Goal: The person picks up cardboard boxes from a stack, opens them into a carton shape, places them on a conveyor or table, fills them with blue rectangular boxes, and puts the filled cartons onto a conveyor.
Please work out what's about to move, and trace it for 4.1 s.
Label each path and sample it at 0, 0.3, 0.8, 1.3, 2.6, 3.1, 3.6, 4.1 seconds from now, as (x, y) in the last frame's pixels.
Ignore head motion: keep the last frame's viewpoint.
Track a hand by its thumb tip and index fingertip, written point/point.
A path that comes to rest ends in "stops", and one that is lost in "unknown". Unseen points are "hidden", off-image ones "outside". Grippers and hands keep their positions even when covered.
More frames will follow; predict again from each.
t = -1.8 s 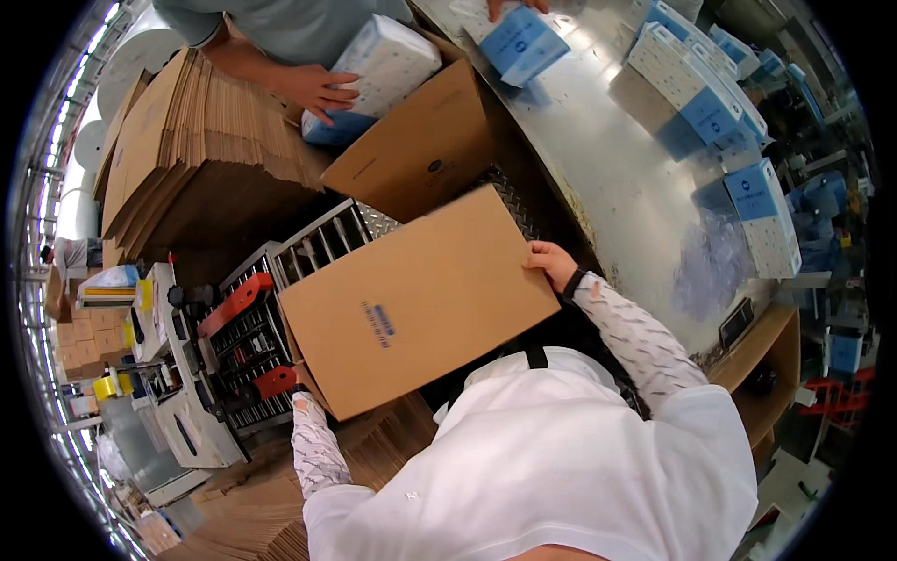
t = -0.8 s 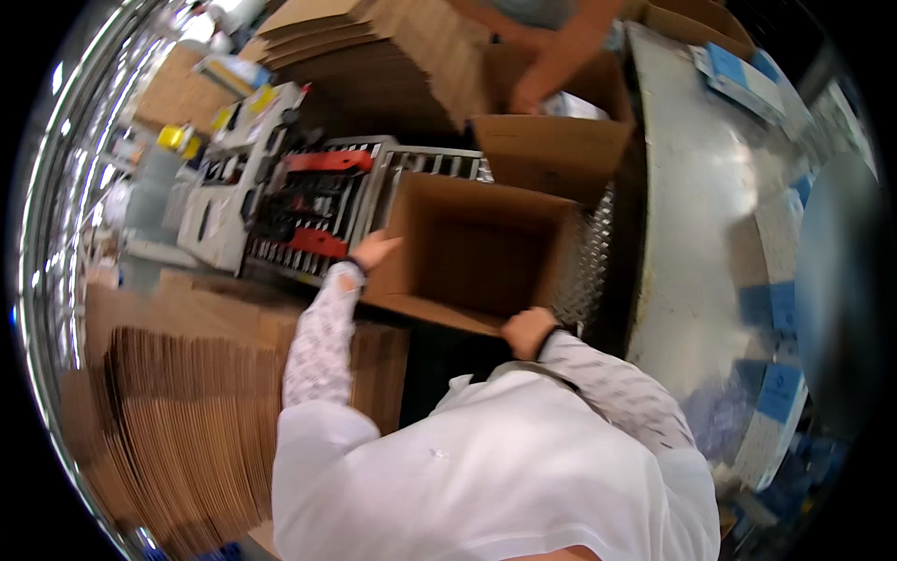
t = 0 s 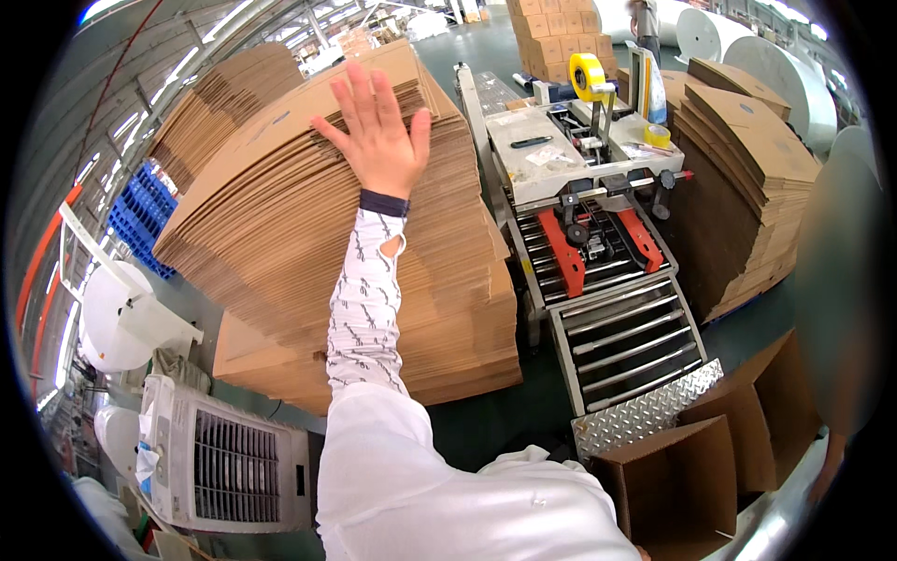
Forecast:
brown cardboard carton: (670, 491) (668, 493) (660, 497) (661, 501) (638, 497) stops
left hand: (427, 108)/(377, 68) (444, 105)/(407, 59) (486, 141)/(482, 122) (487, 175)/(465, 164) unknown

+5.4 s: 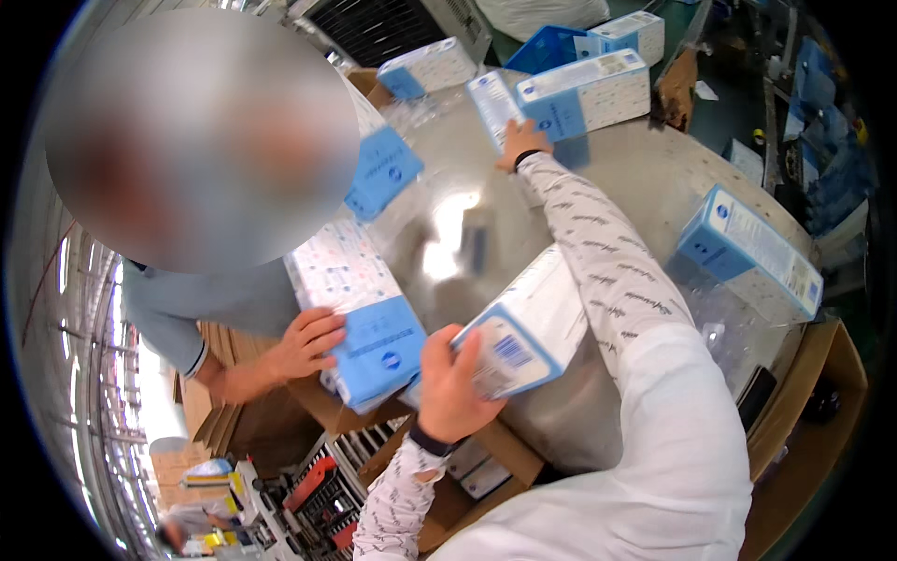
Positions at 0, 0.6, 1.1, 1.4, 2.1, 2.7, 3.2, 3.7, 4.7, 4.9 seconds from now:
blue and white tissue pack: (519, 330) (506, 477) (485, 484) stops
blue and white tissue pack: (498, 112) (376, 428) (470, 425) (468, 415) (458, 426) stops
small clear plastic hook: hidden hidden hidden (649, 416) (537, 474) (462, 479) (456, 477) (459, 478) (449, 457) (472, 409)
small clear plastic hook: hidden hidden hidden hidden hidden (692, 342) (640, 405) (464, 477) (451, 452) (474, 408)
left hand: (509, 385)/(477, 322) (490, 476)/(492, 450) (487, 443)/(478, 421) (493, 423)/(489, 401) (522, 479)/(523, 470) (457, 482)/(458, 480) (455, 476)/(457, 470) (455, 483)/(460, 478) (445, 474)/(443, 468) (479, 498)/(467, 478)
right hand: (498, 166)/(517, 121) (455, 492)/(428, 451) (470, 452)/(463, 447) (652, 433)/(644, 426) (568, 471)/(566, 464) (706, 365)/(689, 359) (638, 410)/(642, 406) (467, 477)/(470, 474) (452, 448)/(459, 449) (466, 409)/(478, 413)

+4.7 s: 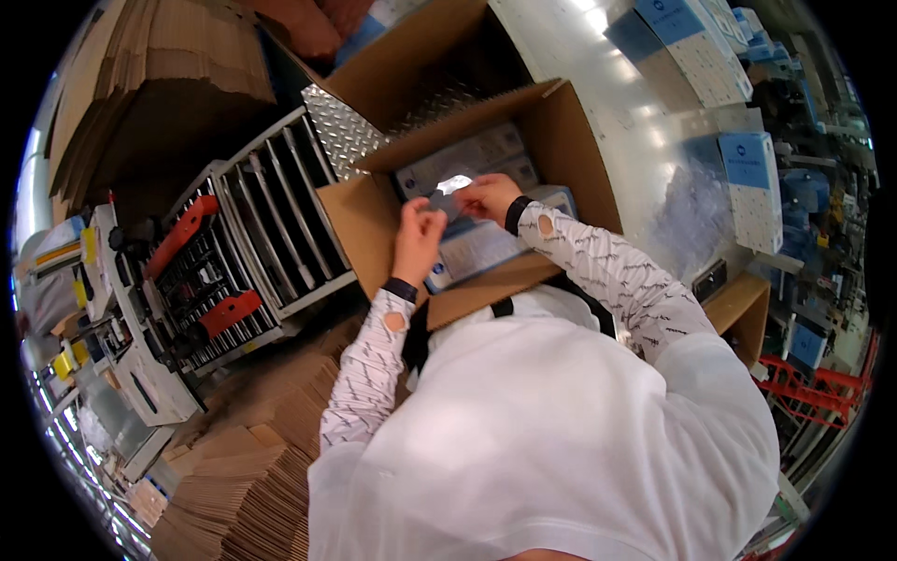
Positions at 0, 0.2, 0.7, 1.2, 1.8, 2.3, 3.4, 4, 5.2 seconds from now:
brown cardboard carton: (474, 203) (474, 203) (474, 203) (474, 203) (474, 203) (474, 203) (474, 203) (479, 202) (253, 227)
blue and white tissue pack: (493, 244) (485, 239) (480, 235) (475, 250) (472, 232) (495, 243) (495, 243) (495, 243) hidden
blue and white tissue pack: hidden hidden hidden hidden (702, 72) (693, 52) (492, 150) (478, 199) hidden
blue and white tissue pack: hidden hidden hidden hidden (756, 90) (764, 65) (716, 164) (453, 158) hidden
small clear plastic hook: (448, 196) (456, 157) hidden hidden hidden hidden hidden hidden hidden
small clear plastic hook: (454, 189) (459, 157) hidden hidden hidden hidden hidden hidden hidden
left hand: (442, 218)/(435, 210) (464, 267)/(451, 236) (457, 275)/(450, 241) (461, 258)/(447, 228) (500, 225)/(490, 193) (695, 95)/(726, 96) (472, 202)/(472, 138) (426, 227)/(406, 184) (274, 222)/(246, 221)
right hand: (455, 185)/(459, 191) (449, 155)/(461, 164) (446, 161)/(446, 171) (480, 170)/(469, 158) (653, 226)/(678, 216) (727, 83)/(731, 80) (737, 189)/(726, 152) (541, 137)/(543, 144) (294, 184)/(296, 192)

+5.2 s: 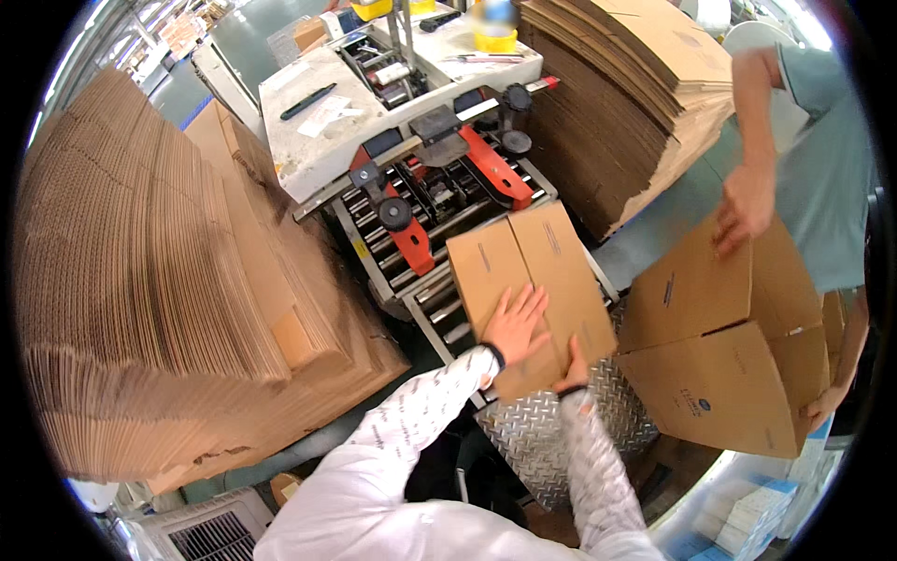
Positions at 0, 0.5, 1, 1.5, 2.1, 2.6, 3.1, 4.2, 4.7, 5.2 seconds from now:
brown cardboard carton: (530, 297) (459, 208) outside outside hidden hidden hidden hidden hidden hidden
brown cardboard carton: hidden hidden hidden hidden (657, 423) (591, 488) (573, 487) (538, 393) (621, 481) (589, 500)
left hand: (544, 334)/(542, 296) (479, 222)/(473, 200) unknown
right hand: (572, 338)/(558, 331) (522, 405)/(514, 400) (623, 444)/(620, 445) (604, 467)/(604, 467) (602, 533)/(627, 528) (609, 559)/(639, 538) (621, 512)/(623, 507) (596, 487)/(596, 474) outside outside

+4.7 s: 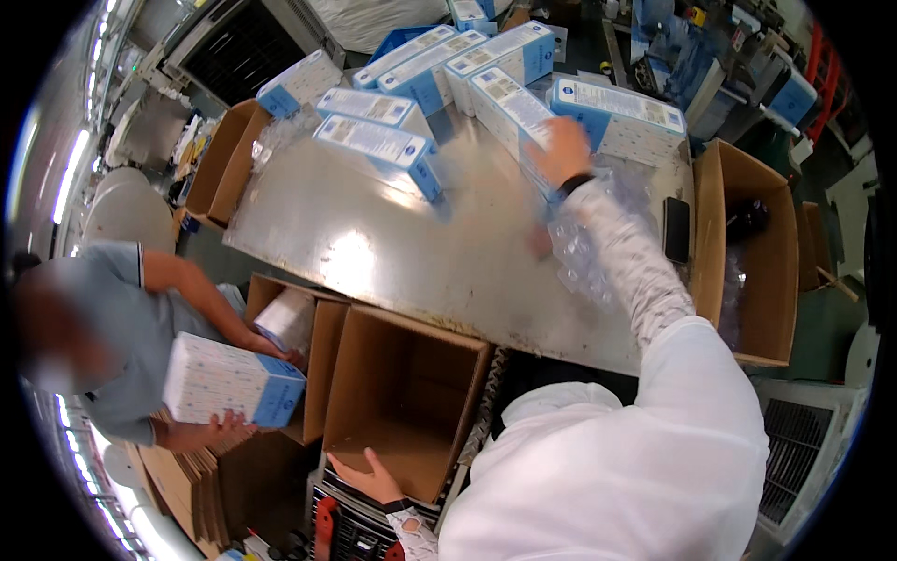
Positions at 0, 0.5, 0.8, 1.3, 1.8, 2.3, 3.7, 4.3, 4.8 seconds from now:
brown cardboard carton: (404, 404) (435, 411) stops
blue and white tissue pack: (516, 119) (428, 174) (448, 170) (324, 430) (467, 417) (467, 388) hidden hidden hidden
blue and white tissue pack: (502, 59) (506, 63) (515, 81) (496, 183) (375, 381) (458, 388) stops
blue and white tissue pack: (432, 70) (432, 70) (432, 70) (432, 70) (432, 70) (414, 121) hidden (478, 414) (478, 414)
blue and white tissue pack: (404, 56) (404, 56) (404, 56) (404, 56) (404, 56) (404, 56) (448, 310) (432, 382) (424, 387)
small clear plastic hook: hidden hidden hidden hidden hidden hidden hidden (520, 292) (493, 258)
left hand: (370, 446)/(332, 447) (470, 179)/(453, 131) (433, 236)/(413, 177) (343, 477)/(302, 470) (500, 388)/(499, 363) (440, 357)/(439, 353) (485, 396)/(461, 372) (464, 390)/(442, 366) (460, 398)/(451, 389)
right hand: (518, 164)/(531, 147) (481, 84)/(489, 75) (467, 90)/(482, 76) (500, 197)/(509, 149) (455, 389)/(406, 364) (405, 192)/(387, 173) (506, 305)/(478, 272) (525, 290)/(520, 286) (494, 270)/(499, 255)

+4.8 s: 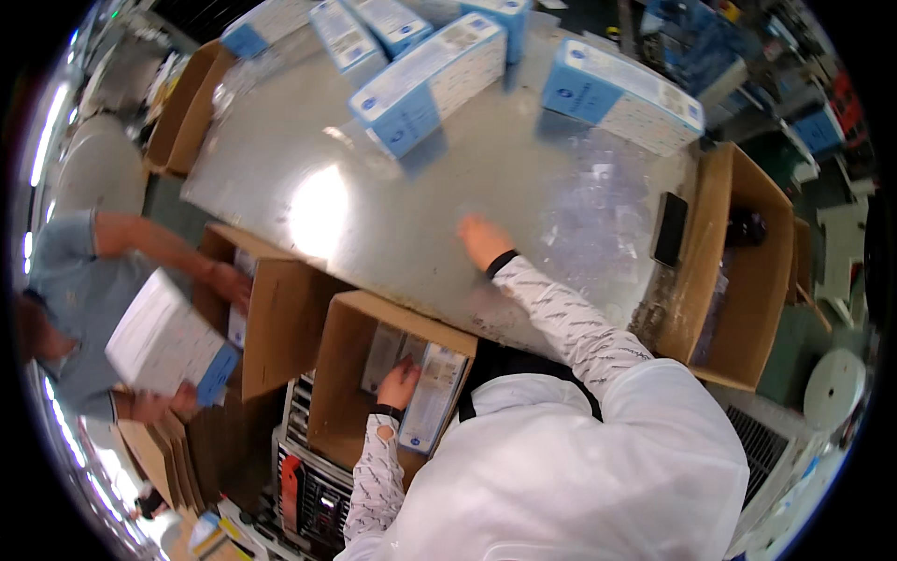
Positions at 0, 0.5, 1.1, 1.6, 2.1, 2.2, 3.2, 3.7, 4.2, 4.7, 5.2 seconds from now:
brown cardboard carton: (390, 386) (390, 386) (390, 386) (390, 386) (390, 386) (390, 386) (390, 386) (398, 392) (395, 393) (404, 364) (352, 442)
blue and white tissue pack: (432, 397) (432, 397) (433, 393) (447, 376) (435, 405) (435, 405) (435, 405) (435, 405) (435, 405) hidden hidden
blue and white tissue pack: (428, 84) (428, 84) (428, 84) (428, 84) (411, 106) (416, 103) (386, 350) (378, 400) (378, 400) (378, 400) hidden
blue and white tissue pack: hidden hidden hidden (412, 31) (458, 23) (462, 23) (316, 297) (347, 387) (347, 387) (347, 387) hidden
small clear plastic hook: (465, 224) (383, 374) (409, 316) hidden hidden hidden hidden hidden hidden hidden hidden
left hand: (419, 369)/(411, 357) (361, 376)/(384, 367) (438, 367)/(422, 362) (455, 394)/(434, 373) (438, 119)/(430, 61) (442, 124)/(439, 65) (416, 361)/(406, 339) (378, 424)/(368, 423) (386, 438)/(340, 423) (422, 392)/(370, 373) (320, 454)/(300, 457)
right hand: (465, 238)/(473, 221) (380, 359)/(380, 358) (398, 309)/(402, 313) (378, 315)/(369, 310) (386, 52)/(408, 43) (388, 52)/(411, 46) (435, 333)/(403, 326) (394, 343)/(406, 324) (475, 372)/(444, 336) (365, 267)/(346, 246) (372, 404)/(369, 392)

